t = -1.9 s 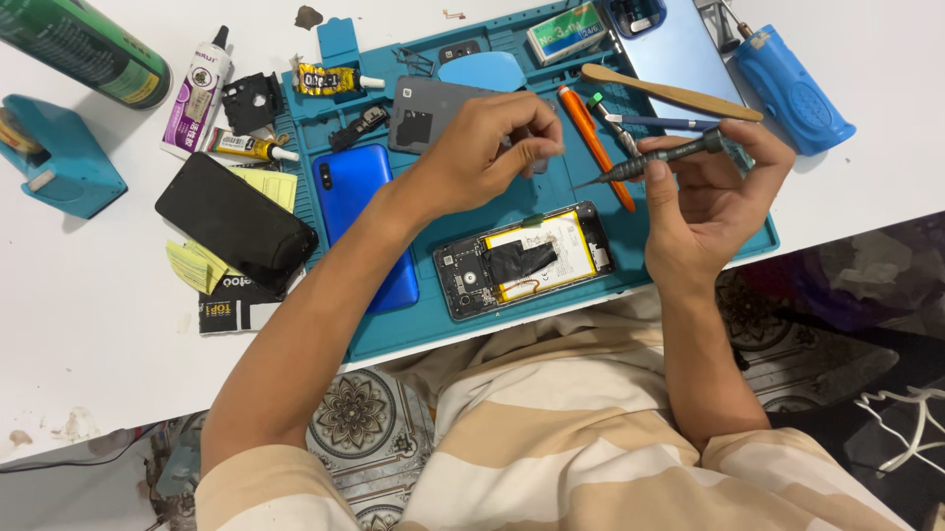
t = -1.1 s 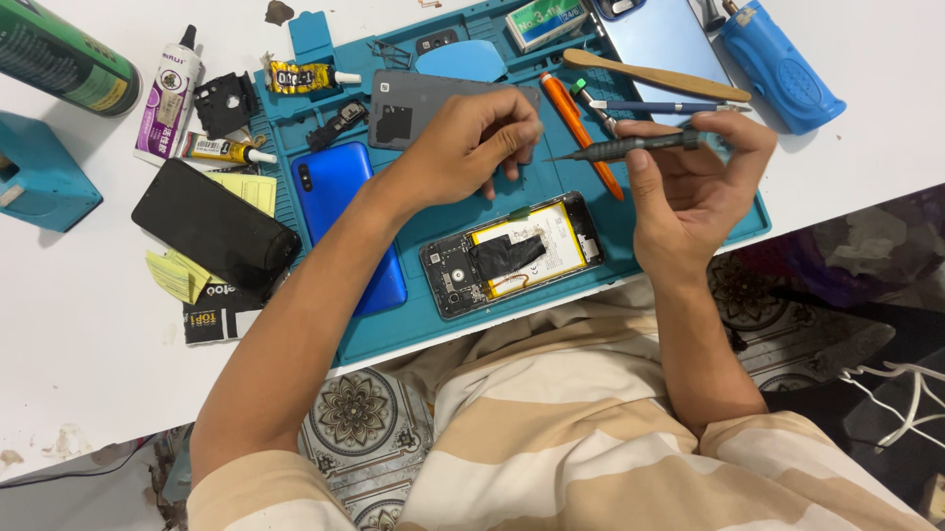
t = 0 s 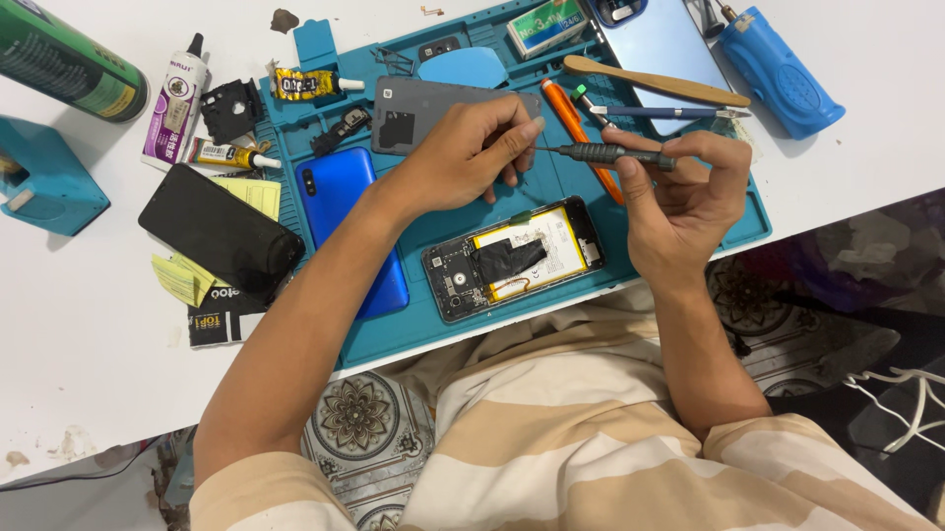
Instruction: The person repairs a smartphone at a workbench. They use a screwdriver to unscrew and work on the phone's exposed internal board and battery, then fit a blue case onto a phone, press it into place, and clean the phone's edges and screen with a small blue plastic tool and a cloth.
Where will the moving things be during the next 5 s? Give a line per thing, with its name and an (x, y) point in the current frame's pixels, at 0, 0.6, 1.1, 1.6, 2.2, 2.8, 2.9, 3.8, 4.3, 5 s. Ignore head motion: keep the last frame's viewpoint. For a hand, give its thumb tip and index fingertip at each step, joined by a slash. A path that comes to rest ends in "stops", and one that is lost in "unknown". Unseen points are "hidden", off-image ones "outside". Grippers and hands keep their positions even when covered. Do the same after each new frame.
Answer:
dark grey precision screwdriver: (608, 153) (612, 145) (650, 156) (612, 196) (610, 197) (615, 208) (615, 204) (601, 209) (594, 196) (600, 194)
left hand: (536, 128)/(521, 154) (543, 125)/(526, 149) (540, 114)/(546, 143) unknown
right hand: (624, 160)/(672, 149) (627, 149)/(674, 137) (673, 146)/(706, 129) (622, 178)/(638, 166) (607, 190)/(618, 172) (616, 228)/(632, 187) (624, 227)/(636, 185) (608, 232)/(623, 190) (578, 216)/(605, 171) (597, 210)/(624, 163)

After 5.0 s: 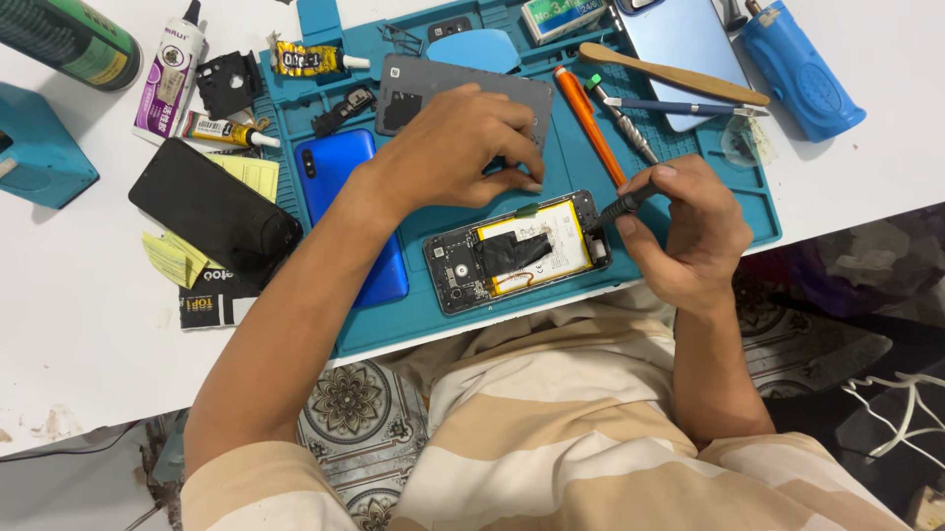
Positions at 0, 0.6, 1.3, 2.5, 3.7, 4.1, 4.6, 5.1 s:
dark grey precision screwdriver: (626, 202) (583, 212) (602, 192) (623, 189) (591, 211) (580, 223) (568, 232) (594, 227)
grey phone back cover: (443, 86) (443, 86) (443, 86) (443, 86) (443, 86) (464, 144) (443, 153) (436, 118)
left hand: (526, 191)/(529, 184) (509, 178)/(497, 167) (495, 100)/(485, 126) unknown
right hand: (619, 218)/(659, 172) (580, 224)/(613, 184) (623, 194)/(649, 178) (651, 186)/(673, 181) (620, 195)/(637, 191) (609, 207)/(625, 202) (595, 216)/(613, 211) (623, 210)/(641, 205)

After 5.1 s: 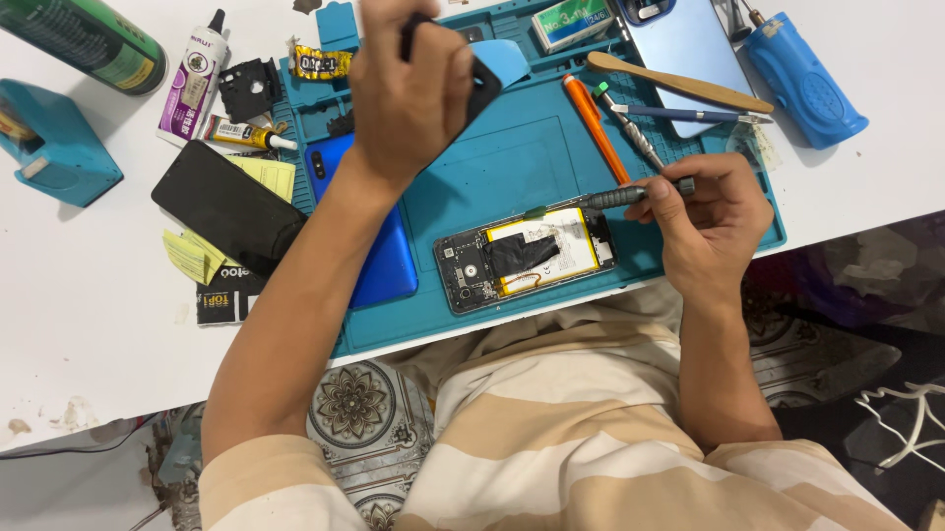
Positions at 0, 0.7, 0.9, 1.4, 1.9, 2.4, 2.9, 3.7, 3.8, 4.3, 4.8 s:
dark grey precision screwdriver: (625, 195) (656, 177) (645, 175) (644, 156) (630, 168) (657, 164) (715, 157) (395, 276) (407, 276) (420, 266) (418, 273)
grey phone back cover: (470, 86) (477, 61) (499, 70) (472, 86) (472, 86) (472, 86) (481, 79) (392, 120) (399, 127) (416, 125) (417, 124)
left hand: (481, 42)/(459, 48) outside/(439, 14) (513, 36)/(491, 38) (578, 122)/(552, 142) (567, 138)/(535, 154) (543, 81)/(549, 89) (518, 120)/(466, 39) (429, 140)/(390, 82) (435, 146)/(397, 90) (450, 145)/(415, 91) (451, 146)/(416, 90)
right hand: (655, 177)/(673, 172) (688, 159)/(703, 157) (678, 157)/(693, 157) (673, 158)/(700, 155) (654, 170)/(682, 165) (692, 160)/(713, 163) (756, 149)/(784, 136) (415, 261)/(430, 254) (425, 262)/(442, 259) (439, 253)/(448, 244) (438, 259)/(446, 250)

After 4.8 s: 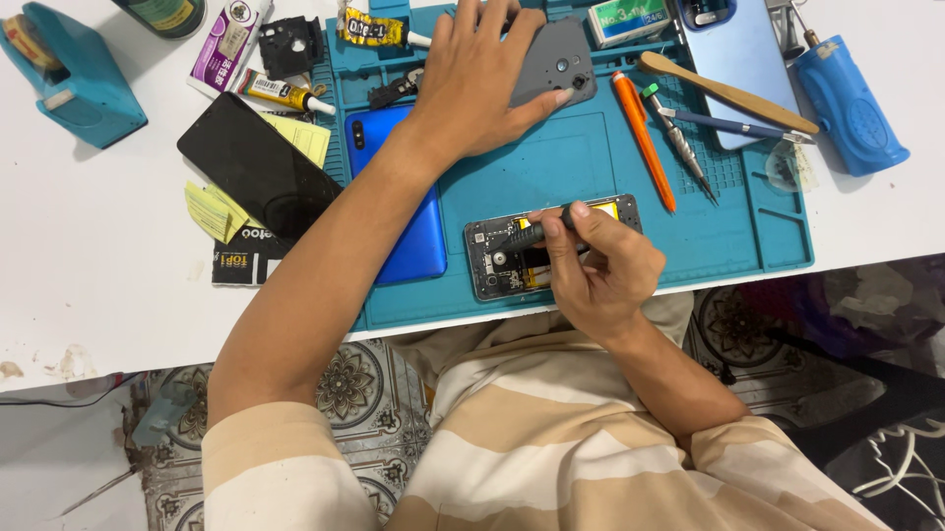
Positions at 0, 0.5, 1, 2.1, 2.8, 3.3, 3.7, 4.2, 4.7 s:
dark grey precision screwdriver: (532, 233) (514, 248) (492, 262) (527, 243) (514, 249) (517, 248) (521, 250) (602, 218) (789, 175)
grey phone back cover: (530, 65) (536, 66) (536, 65) (558, 56) (543, 61) (549, 63) (556, 58) (590, 87) (644, 10)
left hand: (559, 97)/(538, 24) (565, 96)/(544, 20) (565, 94)/(544, 18) (579, 85)/(564, 6) (568, 90)/(552, 8) (571, 93)/(556, 13) (580, 87)/(562, 12) (610, 123)/(600, 39) (660, 7)/outside
right hand: (553, 219)/(577, 208) (509, 250)/(523, 234) (501, 267)/(484, 253) (511, 250)/(539, 212) (512, 262)/(515, 219) (505, 252)/(525, 220) (510, 258)/(525, 234) (600, 231)/(670, 179) (781, 165)/(818, 114)

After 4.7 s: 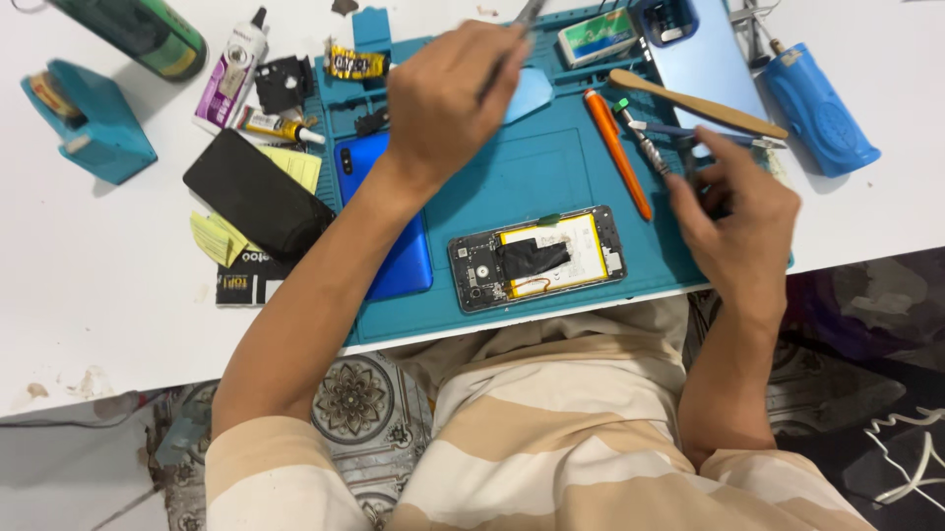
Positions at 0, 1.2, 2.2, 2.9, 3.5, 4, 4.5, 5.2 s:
dark grey precision screwdriver: (697, 189) (644, 149) stops
light blue smartphone: hidden (611, 252) (651, 177) (625, 176) (647, 127) (629, 162) (631, 172) (635, 191)
translucent blue phone case: (697, 68) (705, 58) (720, 107) (605, 184) (651, 159) (616, 183) (619, 182) (623, 202)
left hand: (520, 53)/(511, 46) (545, 238)/(544, 227) (580, 185)/(576, 192) (525, 203)/(579, 196) (565, 152)/(581, 133) (547, 194)/(541, 180) (537, 206)/(533, 191) (549, 219)/(555, 196)
right hand: (675, 181)/(700, 133) (759, 130)/(759, 106) (835, 140)/(848, 115) (689, 169)/(702, 144) (728, 172)/(727, 158) (679, 170)/(696, 140) (684, 177)/(720, 135) (689, 189)/(702, 174)

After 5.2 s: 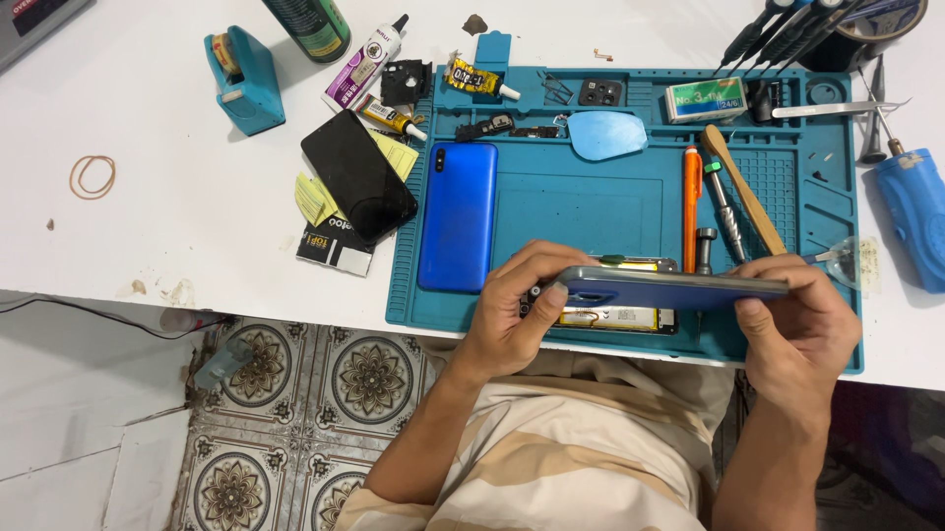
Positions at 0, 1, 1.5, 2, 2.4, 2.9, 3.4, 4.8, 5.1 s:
light blue smartphone: (672, 285) (649, 294) (636, 272) (656, 287) (667, 291) (659, 280) (663, 280) (397, 167) (418, 163)
translucent blue phone case: (672, 289) (650, 295) (637, 274) (658, 289) (669, 293) (661, 281) (664, 281) (397, 165) (418, 162)
left hand: (568, 291)/(584, 268) (555, 268)/(559, 232) (533, 255)/(528, 217) (546, 291)/(545, 240) (562, 299)/(560, 248) (548, 283)/(551, 253) (562, 293)/(573, 266) (371, 253)/(339, 215) (380, 253)/(352, 214)
right hand: (737, 298)/(756, 286) (726, 290)/(750, 273) (717, 302)/(746, 251) (713, 324)/(724, 299) (714, 312)/(733, 291) (714, 306)/(748, 268) (726, 286)/(763, 241) (689, 301)/(721, 286) (692, 291)/(724, 267)

